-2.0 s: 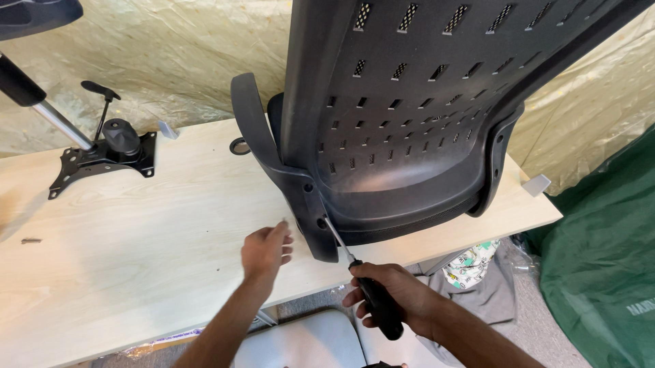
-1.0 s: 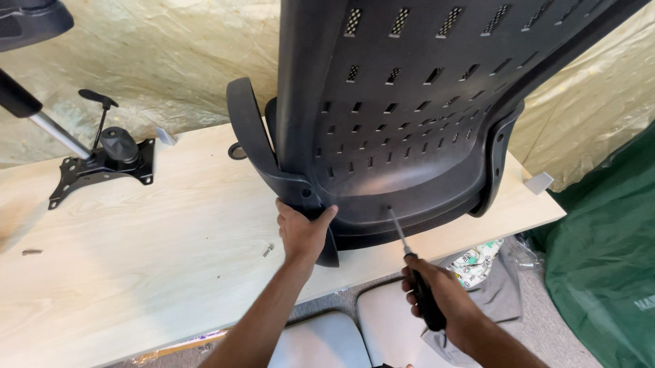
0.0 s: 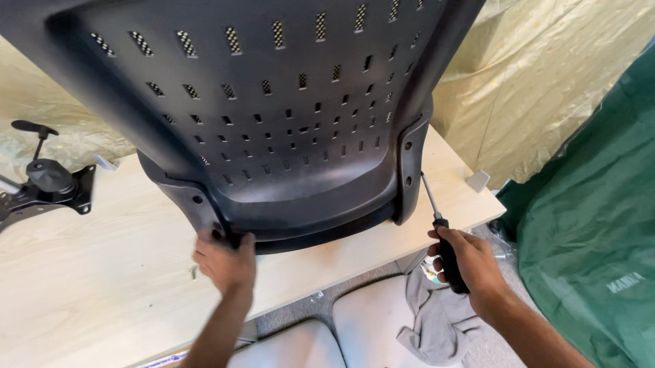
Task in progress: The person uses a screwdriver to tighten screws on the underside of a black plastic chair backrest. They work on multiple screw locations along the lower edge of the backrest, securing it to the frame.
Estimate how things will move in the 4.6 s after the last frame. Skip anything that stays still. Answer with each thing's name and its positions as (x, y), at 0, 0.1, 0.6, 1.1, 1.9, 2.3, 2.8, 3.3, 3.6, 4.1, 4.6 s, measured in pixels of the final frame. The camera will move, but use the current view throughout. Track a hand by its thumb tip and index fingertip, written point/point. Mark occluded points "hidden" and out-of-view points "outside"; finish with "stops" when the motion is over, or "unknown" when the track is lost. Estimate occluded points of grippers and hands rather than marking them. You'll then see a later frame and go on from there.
black-handled screwdriver: (443, 235) (448, 225) (446, 206) (450, 207) (479, 210) (455, 215) (445, 213) (448, 208) (446, 208) (450, 210) (445, 217)
black plastic chair with perforated backrest: (287, 123) (288, 122) (320, 123) (316, 129) (348, 113) (320, 124) stops
left hand: (253, 238)/(206, 229) (285, 240)/(256, 228) (365, 224)/(358, 214) (360, 235)/(356, 220) (414, 209)/(406, 202) (437, 177)/(424, 175) (432, 180)/(419, 173) (427, 183)/(413, 179) (419, 195)/(401, 178) (419, 199)/(403, 179) (457, 132)/(461, 124)
right hand: (444, 230)/(431, 238) (449, 220)/(436, 227) (444, 197)/(433, 211) (449, 203)/(440, 214) (482, 199)/(460, 207) (453, 203)/(438, 214) (442, 203)/(429, 217) (450, 194)/(437, 205) (442, 196)/(433, 213) (448, 192)/(431, 205) (446, 201)/(431, 214)

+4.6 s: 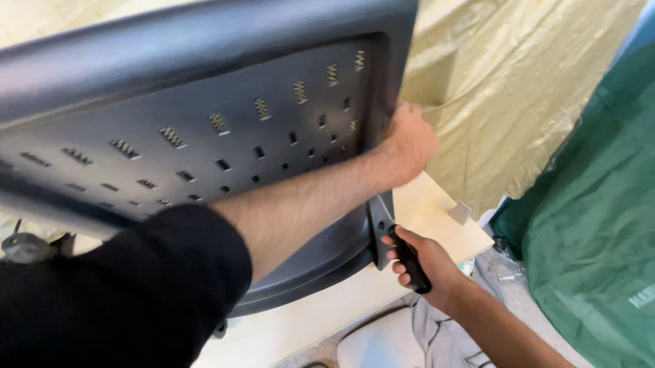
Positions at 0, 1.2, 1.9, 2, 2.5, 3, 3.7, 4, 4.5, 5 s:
black plastic chair with perforated backrest: (225, 184) (279, 155) (282, 151) (285, 151) (258, 155) (247, 164) stops
left hand: (407, 155)/(412, 146) (375, 173)/(378, 150) (383, 163)/(387, 147) (385, 161)/(390, 148) (378, 171)/(384, 157) (376, 163)/(386, 145) (374, 169)/(386, 147) (376, 167)/(387, 147) (376, 165)/(386, 147) (378, 161)/(386, 146)
right hand: (400, 228)/(387, 243) (392, 224)/(381, 246) (387, 233)/(389, 248) (392, 217)/(380, 241) (394, 220)/(381, 235) (396, 220)/(384, 236) (409, 222)/(396, 231) (399, 217)/(382, 232) (394, 219)/(382, 242) (383, 219)/(389, 238)

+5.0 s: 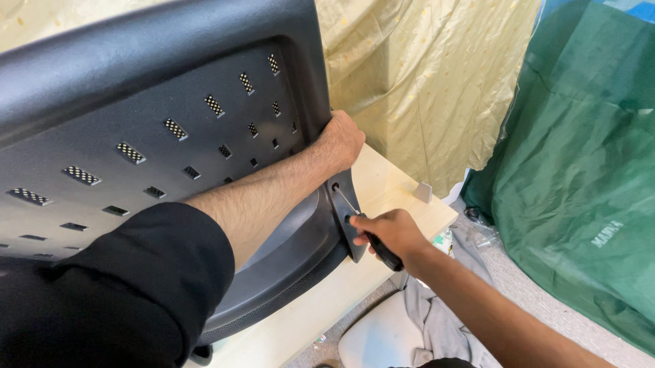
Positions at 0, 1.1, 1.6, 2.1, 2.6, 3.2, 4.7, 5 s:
black-handled screwdriver: (369, 232) (371, 231) (373, 228) (375, 224) stops
black plastic chair with perforated backrest: (190, 192) (192, 193) (190, 191) (195, 185) (201, 182) (204, 179) (198, 183) (197, 186)
left hand: (339, 162)/(344, 145) (335, 160)/(340, 147) (335, 162)/(342, 146) (340, 167)/(343, 149) (327, 175)/(337, 157) (328, 172)/(335, 155) (326, 175)/(334, 159) (331, 171)/(334, 160)
right hand: (353, 219)/(362, 236) (368, 216)/(357, 233) (360, 224)/(372, 235) (366, 206)/(365, 220) (368, 206)/(358, 227) (369, 203)/(363, 219) (366, 221)/(378, 232) (383, 214)/(374, 222)

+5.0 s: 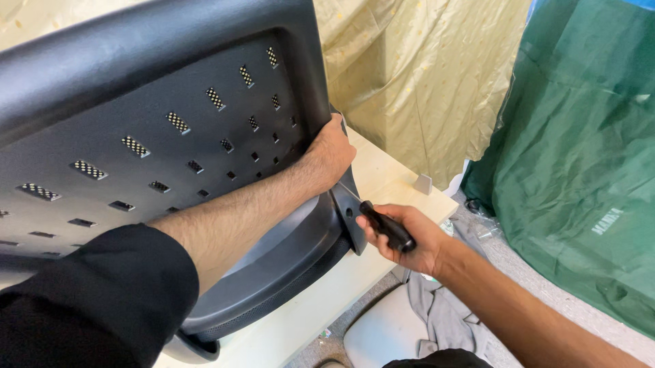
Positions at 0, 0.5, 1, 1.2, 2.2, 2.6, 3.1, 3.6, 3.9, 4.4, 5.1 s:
black-handled screwdriver: (377, 219) (372, 223) (369, 224) (368, 225) (370, 224) (372, 225) (367, 229) stops
left hand: (327, 168)/(330, 157) (323, 170)/(327, 156) (322, 170)/(327, 155) (322, 170)/(328, 155) (327, 172)/(331, 157) (326, 171)/(329, 158) (324, 173)/(329, 157) (325, 174)/(330, 159) (324, 176)/(331, 160) (325, 174)/(329, 161) (339, 159)/(341, 149)
right hand: (380, 209)/(371, 217) (365, 212)/(367, 230) (371, 211)/(361, 226) (361, 210)/(360, 225) (361, 217)/(367, 226) (375, 213)/(363, 220) (359, 217)/(362, 235) (370, 220)/(362, 226) (358, 223)/(367, 223) (370, 217)/(362, 228) (366, 218)/(356, 229)

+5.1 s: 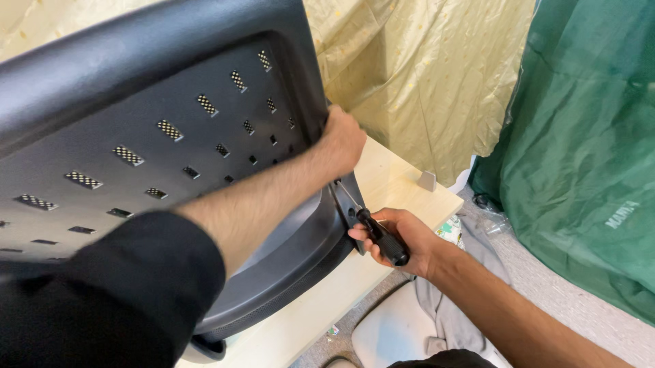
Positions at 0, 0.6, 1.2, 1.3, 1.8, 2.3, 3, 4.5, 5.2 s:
black plastic chair with perforated backrest: (189, 192) (197, 177) (196, 181) (197, 182) (197, 180) (199, 181) (199, 178) (205, 181) (205, 183)
left hand: (344, 155)/(346, 145) (333, 163)/(341, 135) (332, 164)/(338, 135) (331, 164)/(337, 135) (333, 163)/(338, 135) stops
right hand: (371, 214)/(362, 226) (367, 213)/(355, 230) (363, 214)/(357, 231) (359, 220)/(360, 233) (378, 219)/(365, 230) (365, 218)/(364, 235) (374, 218)/(357, 228) (365, 232)/(374, 235) (375, 216)/(368, 230)

